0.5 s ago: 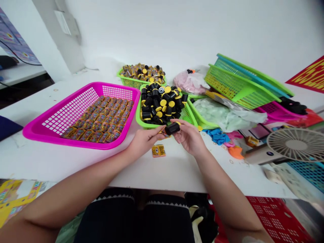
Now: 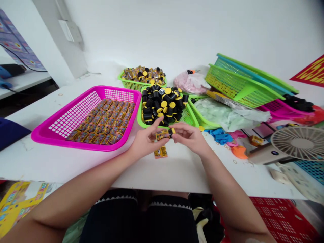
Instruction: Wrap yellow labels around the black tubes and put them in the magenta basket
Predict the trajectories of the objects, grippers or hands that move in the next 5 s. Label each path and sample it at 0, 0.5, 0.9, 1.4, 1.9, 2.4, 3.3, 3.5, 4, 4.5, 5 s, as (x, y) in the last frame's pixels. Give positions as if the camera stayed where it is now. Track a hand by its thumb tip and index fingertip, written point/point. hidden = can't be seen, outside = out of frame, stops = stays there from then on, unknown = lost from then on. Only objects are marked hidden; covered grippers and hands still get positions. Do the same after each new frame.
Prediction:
black tube with yellow cap: (168, 134) (161, 130) (158, 138) (153, 137) (128, 135) (110, 135) hidden hidden hidden hidden hidden
yellow printed label: (162, 136) (159, 132) (157, 141) (150, 140) (126, 137) (110, 135) hidden hidden hidden hidden hidden
black tube with yellow cap: hidden hidden hidden hidden hidden (183, 118) (180, 123) (181, 123) (183, 125) (179, 134) (171, 136)
yellow printed label: hidden hidden hidden hidden hidden (160, 151) (160, 151) (160, 151) (168, 142) (167, 141) (164, 140)
left hand: (168, 140)/(164, 119) (168, 136)/(147, 109) (169, 146)/(160, 119) (156, 140)/(158, 132) (118, 129)/(116, 127) (114, 136)/(115, 131) (162, 161)/(174, 154) (159, 161)/(172, 153) (173, 145)/(171, 144) (159, 144)/(166, 124) (167, 145)/(162, 119)
right hand: (172, 136)/(169, 128) (162, 142)/(165, 125) (159, 149)/(159, 134) (162, 146)/(163, 130) (167, 130)/(163, 129) (181, 121)/(182, 114) (180, 127)/(180, 121) (181, 127)/(182, 120) (187, 126)/(186, 120) (183, 129)/(178, 127) (172, 141)/(171, 133)

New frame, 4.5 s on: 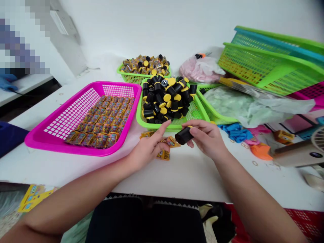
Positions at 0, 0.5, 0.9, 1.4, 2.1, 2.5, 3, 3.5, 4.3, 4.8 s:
black tube with yellow cap: (184, 135) (175, 137) (166, 137) (161, 147) (102, 134) hidden hidden hidden hidden hidden
yellow printed label: (171, 142) (166, 141) (163, 139) (160, 151) (98, 138) hidden hidden hidden hidden hidden
black tube with yellow cap: hidden hidden hidden hidden hidden hidden (187, 116) (219, 116) (237, 124) (189, 132)
yellow printed label: hidden hidden hidden hidden (161, 155) (161, 155) (161, 155) (164, 153) (172, 142) (169, 139)
left hand: (162, 145)/(169, 122) (171, 147)/(164, 116) (173, 145)/(154, 111) (177, 157)/(168, 134) (109, 142)/(107, 134) (94, 137)/(94, 136) (131, 153)/(140, 148) (161, 164)/(176, 161) (173, 145)/(175, 144) (166, 140)/(172, 132)
right hand: (189, 129)/(183, 126) (176, 143)/(175, 133) (168, 150)/(170, 139) (162, 157)/(160, 147) (167, 121)/(166, 112) (155, 128)/(157, 126) (191, 123)/(189, 108) (219, 117)/(212, 102) (258, 109)/(227, 104) (196, 128)/(185, 118)

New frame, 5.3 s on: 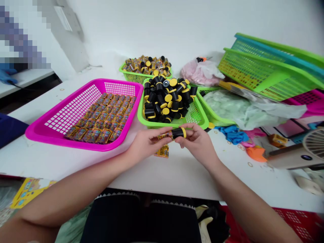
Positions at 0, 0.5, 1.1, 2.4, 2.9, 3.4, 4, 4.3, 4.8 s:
black tube with yellow cap: (178, 133) (170, 135) (164, 140) (82, 120) hidden hidden hidden hidden hidden
yellow printed label: (166, 136) (166, 137) (162, 143) (78, 124) hidden hidden hidden hidden hidden
black tube with yellow cap: hidden hidden hidden hidden (183, 109) (197, 124) (191, 129) (186, 133) (182, 135)
yellow printed label: hidden hidden hidden (160, 150) (160, 150) (160, 149) (173, 142) stops
left hand: (170, 140)/(172, 129) (174, 141)/(163, 114) (177, 148)/(168, 119) (90, 128)/(89, 120) (87, 128)/(90, 116) (157, 161)/(173, 158) (175, 140)/(175, 138) (170, 143)/(174, 133) (174, 144)/(174, 126)
right hand: (174, 138)/(180, 129) (175, 141)/(172, 130) (165, 151)/(164, 138) (148, 115)/(153, 109) (176, 112)/(179, 105) (192, 126)/(196, 117) (193, 131)/(189, 120) (193, 127)/(183, 125) (180, 141)/(180, 128)

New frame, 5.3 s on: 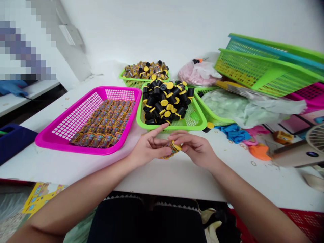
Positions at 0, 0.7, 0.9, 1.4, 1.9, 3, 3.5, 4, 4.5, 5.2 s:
black tube with yellow cap: (174, 147) (160, 146) (160, 147) (141, 164) (93, 159) (62, 131) hidden hidden hidden hidden
yellow printed label: (170, 150) (158, 150) (159, 151) (138, 171) (94, 168) (65, 132) hidden hidden hidden hidden
black tube with yellow cap: hidden hidden hidden hidden hidden hidden (198, 119) (194, 133) (189, 131) (187, 140)
yellow printed label: hidden hidden hidden hidden hidden (159, 152) (159, 152) (161, 152) (163, 147) (173, 150)
left hand: (172, 152)/(166, 123) (171, 155)/(164, 122) (169, 154)/(157, 117) (154, 174)/(144, 158) (112, 165)/(90, 156) (77, 135)/(77, 133) (95, 129)/(101, 124) (162, 165)/(178, 165) (166, 148)/(174, 148) (173, 156)/(172, 151)
right hand: (182, 146)/(174, 143) (164, 159)/(158, 146) (163, 158)/(156, 151) (150, 179)/(141, 165) (99, 182)/(89, 159) (148, 124)/(149, 123) (199, 119)/(197, 110) (191, 132)/(191, 126) (190, 133)/(189, 123) (193, 137)/(189, 131)

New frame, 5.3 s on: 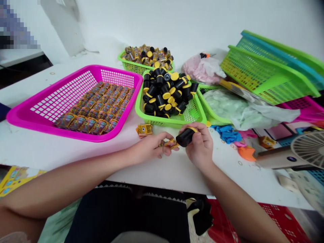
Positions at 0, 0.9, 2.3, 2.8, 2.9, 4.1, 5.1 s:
black tube with yellow cap: (186, 136) (179, 137) (165, 141) (164, 139) (162, 139) hidden hidden
yellow printed label: (169, 143) (168, 140) (162, 144) (160, 142) (156, 143) hidden hidden
yellow printed label: hidden hidden hidden hidden hidden (157, 146) (169, 143)
left hand: (169, 149)/(173, 145) (167, 144)/(177, 137) (176, 150)/(171, 127) (172, 149)/(166, 126) (169, 149)/(166, 129) (102, 124)/(118, 115) (175, 146)/(177, 146)
right hand: (196, 133)/(188, 127) (180, 136)/(181, 128) (162, 152)/(164, 140) (162, 147)/(160, 142) (159, 150)/(157, 143) (204, 107)/(202, 99) (198, 112)/(198, 100)

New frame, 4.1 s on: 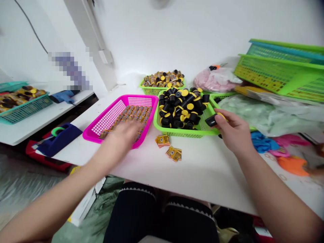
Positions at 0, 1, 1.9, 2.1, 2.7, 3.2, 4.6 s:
black tube with yellow cap: (214, 119) (207, 122) (187, 141) (186, 143) (182, 138) (180, 139) hidden
yellow printed label: (174, 153) (184, 151) (178, 143) (177, 145) (178, 140) (178, 142) hidden
left hand: (132, 136)/(143, 130) (190, 153)/(192, 153) (185, 149)/(178, 121) (186, 152)/(184, 126) (186, 144)/(171, 117) (186, 148)/(176, 120) (154, 132)/(160, 125)
right hand: (214, 117)/(213, 110) (207, 122)/(207, 112) (189, 149)/(186, 135) (190, 153)/(186, 137) (184, 146)/(186, 135) (181, 149)/(178, 141) (213, 118)/(207, 107)

